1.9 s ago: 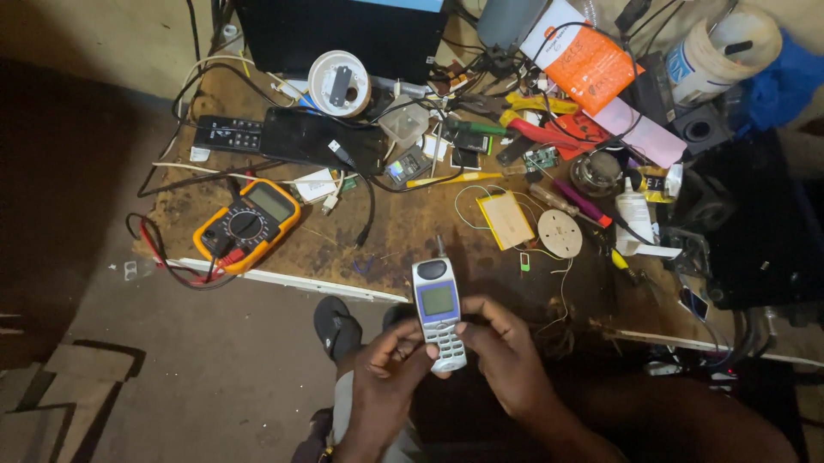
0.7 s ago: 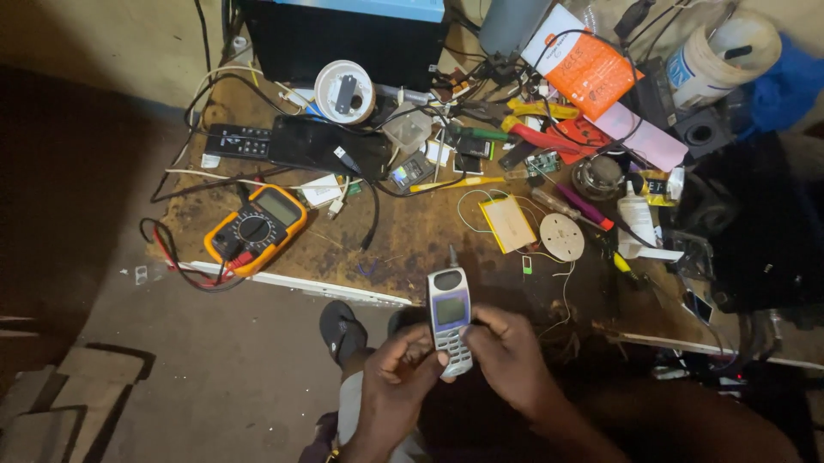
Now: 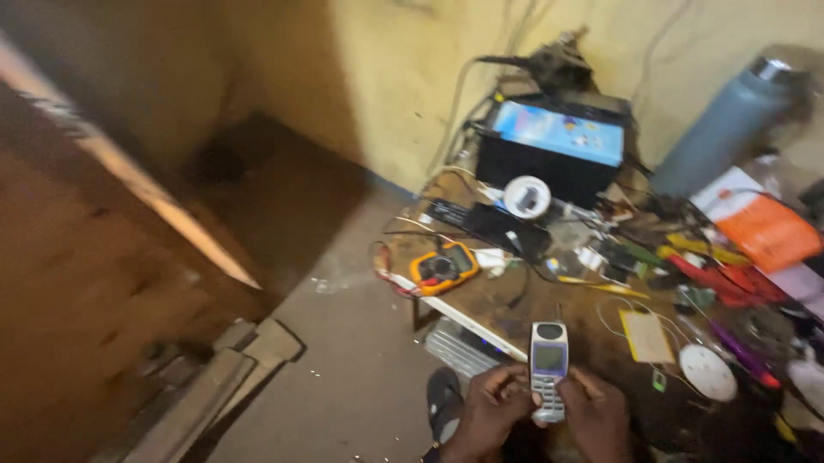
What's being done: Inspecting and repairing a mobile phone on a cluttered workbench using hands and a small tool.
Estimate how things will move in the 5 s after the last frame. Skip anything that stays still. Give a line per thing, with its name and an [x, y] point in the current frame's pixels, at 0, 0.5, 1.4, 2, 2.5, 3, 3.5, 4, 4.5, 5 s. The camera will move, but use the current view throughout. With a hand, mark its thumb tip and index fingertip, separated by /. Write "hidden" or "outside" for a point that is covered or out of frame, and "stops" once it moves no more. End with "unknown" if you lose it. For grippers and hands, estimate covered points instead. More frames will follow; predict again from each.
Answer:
silver mobile phone with antenna: [548, 370] [501, 395] [438, 399] [491, 384] [496, 384] [502, 386] [502, 386] [495, 382] stops
left hand: [540, 400]/[538, 378] [500, 421]/[492, 405] [437, 427]/[433, 410] [485, 410]/[487, 389] [491, 413]/[494, 393] [497, 418]/[498, 399] [500, 417]/[499, 397] [494, 413]/[496, 396] stops
right hand: [564, 385]/[554, 381] [518, 405]/[512, 406] [460, 407]/[468, 425] [508, 394]/[501, 402] [511, 397]/[511, 410] [518, 400]/[502, 400] [518, 399]/[508, 406] [510, 395]/[499, 402] stops

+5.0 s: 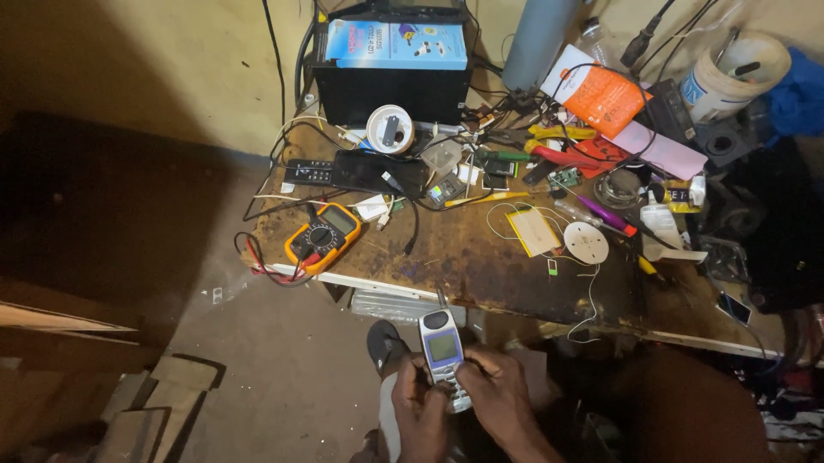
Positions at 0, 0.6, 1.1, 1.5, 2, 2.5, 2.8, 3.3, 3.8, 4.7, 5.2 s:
left hand: [445, 391]/[443, 374] [445, 389]/[444, 375] [445, 388]/[443, 374] [441, 386]/[440, 370] [444, 385]/[443, 369] [445, 384]/[443, 369] [442, 386]/[442, 367] [445, 383]/[441, 374] [429, 386]/[421, 357] [450, 406]/[433, 377] [440, 395]/[427, 367]

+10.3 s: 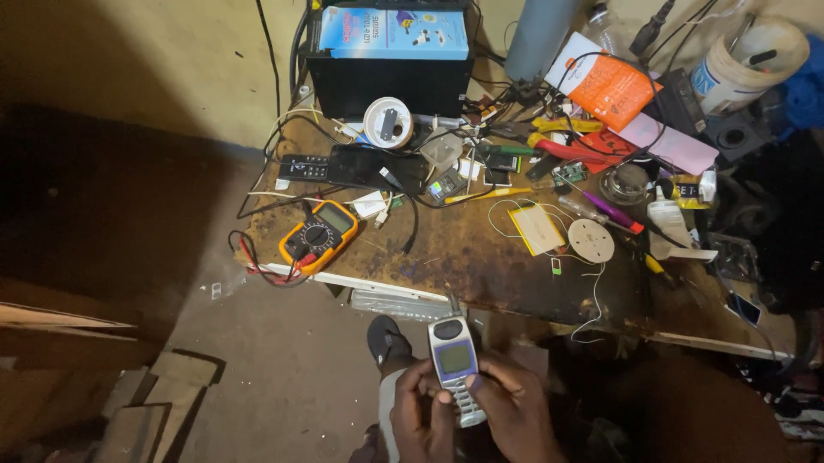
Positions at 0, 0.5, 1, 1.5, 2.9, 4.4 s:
silver mobile phone with antenna: [456, 369] [455, 384] [455, 398] [440, 392] [430, 392] [432, 393]
left hand: [443, 390]/[429, 361] [430, 408]/[430, 365] [416, 401]/[426, 370] [400, 367]/[422, 349] [396, 371]/[450, 346] [397, 365]/[450, 348]
right hand: [469, 378]/[451, 367] [467, 385]/[449, 386] [469, 395]/[451, 399] [450, 390]/[435, 391] [444, 401]/[426, 385] [444, 401]/[424, 387]

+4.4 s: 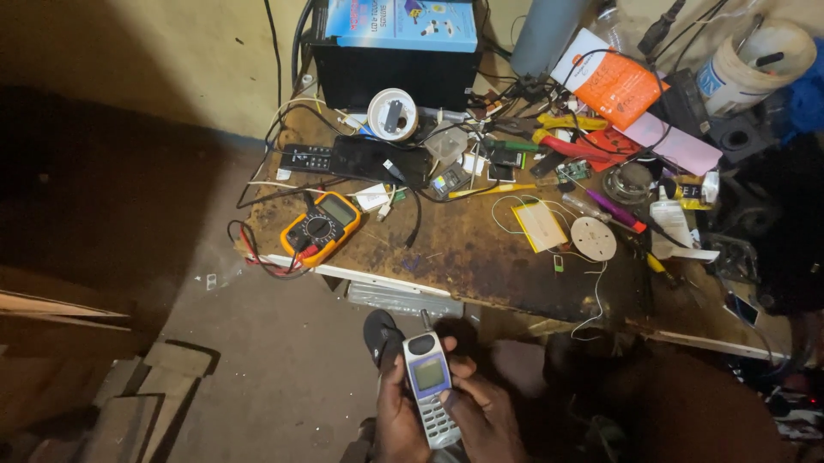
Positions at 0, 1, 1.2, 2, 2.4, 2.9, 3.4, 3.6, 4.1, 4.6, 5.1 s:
silver mobile phone with antenna: [433, 387] [460, 355] [459, 357] [455, 356] [453, 355] [443, 348] [419, 355] [419, 357] [437, 350] [428, 347] [435, 344]
left hand: [398, 358]/[451, 343] [425, 362]/[440, 354] [437, 363]/[444, 355] [437, 361]/[445, 358] [435, 358]/[445, 354] [446, 360]/[436, 327] [413, 371]/[431, 335] [394, 361]/[435, 326] [468, 368]/[443, 328] [461, 362]/[426, 339] [457, 359]/[430, 326]
right hand: [445, 395]/[425, 382] [471, 364]/[457, 357] [473, 365]/[458, 356] [467, 366]/[453, 359] [467, 364]/[453, 351] [455, 368]/[444, 346] [434, 405]/[436, 353] [432, 409]/[438, 354] [456, 391]/[457, 370] [455, 377]/[446, 349] [454, 386]/[448, 350]

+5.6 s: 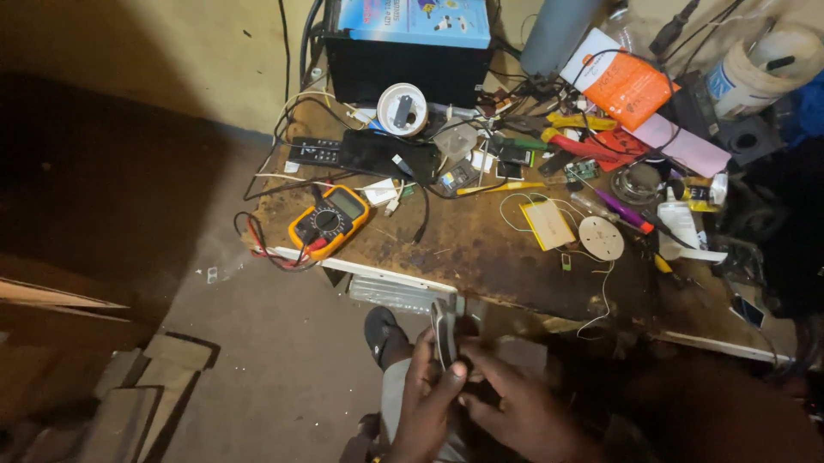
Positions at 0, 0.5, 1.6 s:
left hand: [459, 361]/[449, 322] [439, 360]/[460, 333] [426, 374]/[457, 328]
right hand: [465, 396]/[461, 347] [460, 398]/[449, 367] [460, 397]/[470, 374]

